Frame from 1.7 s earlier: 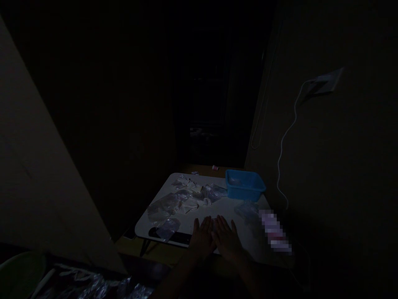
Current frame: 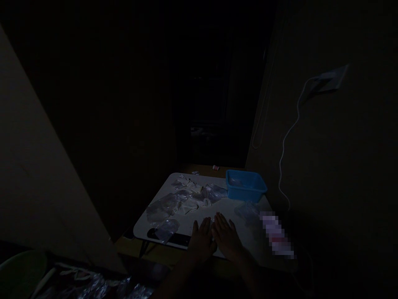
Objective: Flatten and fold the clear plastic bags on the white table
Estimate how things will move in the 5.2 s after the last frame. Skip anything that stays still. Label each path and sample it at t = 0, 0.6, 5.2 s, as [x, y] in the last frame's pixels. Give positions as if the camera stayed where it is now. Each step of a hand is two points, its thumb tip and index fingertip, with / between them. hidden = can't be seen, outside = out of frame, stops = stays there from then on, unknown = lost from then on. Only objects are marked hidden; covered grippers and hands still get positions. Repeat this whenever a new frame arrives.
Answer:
large clear plastic bag: [162, 208] [162, 208] [171, 204]
left hand: [218, 241]/[216, 223] [217, 240]/[214, 222] [176, 197]/[178, 193]
right hand: [214, 230]/[212, 219] [215, 230]/[213, 218] [219, 213]/[212, 212]

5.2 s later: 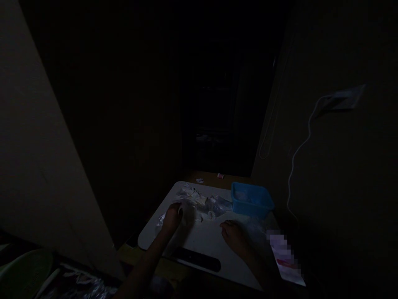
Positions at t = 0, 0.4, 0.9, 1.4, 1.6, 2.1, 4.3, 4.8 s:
large clear plastic bag: [176, 216] [208, 212] [218, 217] [210, 225] [218, 229] [223, 231] [227, 244] [225, 243]
left hand: [181, 209]/[184, 204] [202, 201]/[204, 197] [208, 200]/[210, 200] unknown
right hand: [224, 229]/[217, 228] [213, 228]/[216, 207] [215, 225]/[222, 205] [228, 221]/[231, 230] [234, 225]/[235, 233] unknown

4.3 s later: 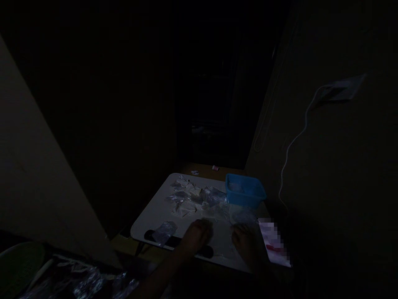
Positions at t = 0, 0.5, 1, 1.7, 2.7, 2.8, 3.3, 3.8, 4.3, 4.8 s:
right hand: [235, 234]/[228, 229] [226, 221]/[221, 216] [221, 232]/[217, 221] [226, 234]/[219, 226] [234, 238]/[223, 229] [236, 240]/[225, 232] [233, 236]/[225, 226] [236, 271]/[225, 249] [231, 252]/[226, 247] [234, 245]/[231, 244]

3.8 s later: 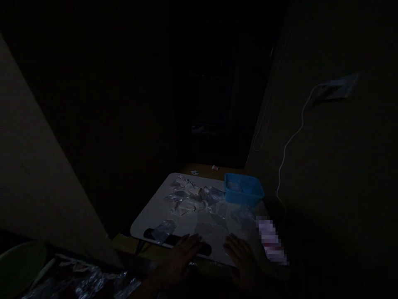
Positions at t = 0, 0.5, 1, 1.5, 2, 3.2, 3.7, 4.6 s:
left hand: [192, 263]/[203, 245] [197, 249]/[202, 244] [199, 236]/[203, 238] [201, 217]/[202, 218] [198, 229]/[200, 227] [212, 228]/[212, 217] [206, 226]/[206, 214] [208, 259]/[218, 248]
right hand: [234, 269]/[223, 247] [229, 250]/[224, 245] [232, 243]/[229, 243] [231, 227]/[228, 228] [238, 231]/[234, 225] [214, 228]/[213, 218] [227, 232]/[224, 222] [237, 251]/[228, 238]

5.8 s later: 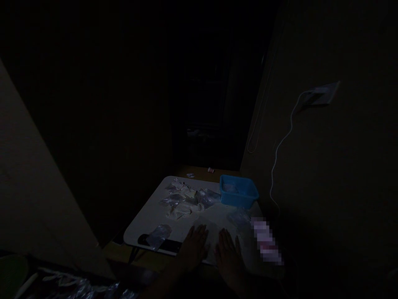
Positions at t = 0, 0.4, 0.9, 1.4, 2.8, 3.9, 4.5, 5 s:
large clear plastic bag: [211, 237] [213, 230] [214, 230] [209, 229] stops
left hand: [209, 246]/[211, 231] [211, 237]/[208, 223] [208, 234]/[206, 220] [207, 236]/[205, 221] [208, 235]/[205, 221] [205, 227]/[206, 216] [202, 227]/[201, 214] [202, 233]/[201, 219]
right hand: [217, 248]/[217, 234] [218, 232]/[216, 220] [218, 238]/[220, 225] [208, 236]/[208, 225] [213, 229]/[215, 218] [216, 229]/[219, 218] stops

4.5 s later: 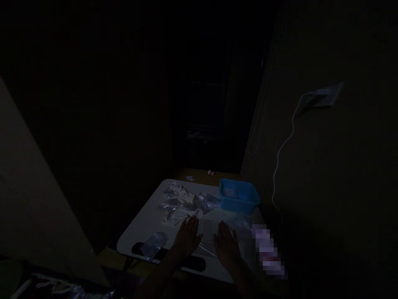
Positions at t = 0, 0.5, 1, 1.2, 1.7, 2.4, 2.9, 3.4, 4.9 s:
left hand: [200, 234]/[199, 220] [200, 241]/[199, 226] [199, 241]/[198, 226] [199, 242]/[198, 226] [209, 237]/[210, 226] [201, 238]/[199, 224] [202, 238]/[199, 224] [208, 233]/[211, 221] [201, 229]/[201, 218]
right hand: [215, 236]/[217, 224] [217, 236]/[217, 225] [203, 244]/[203, 230] [212, 244]/[213, 230] [217, 244]/[219, 230] [214, 235]/[215, 222] stops

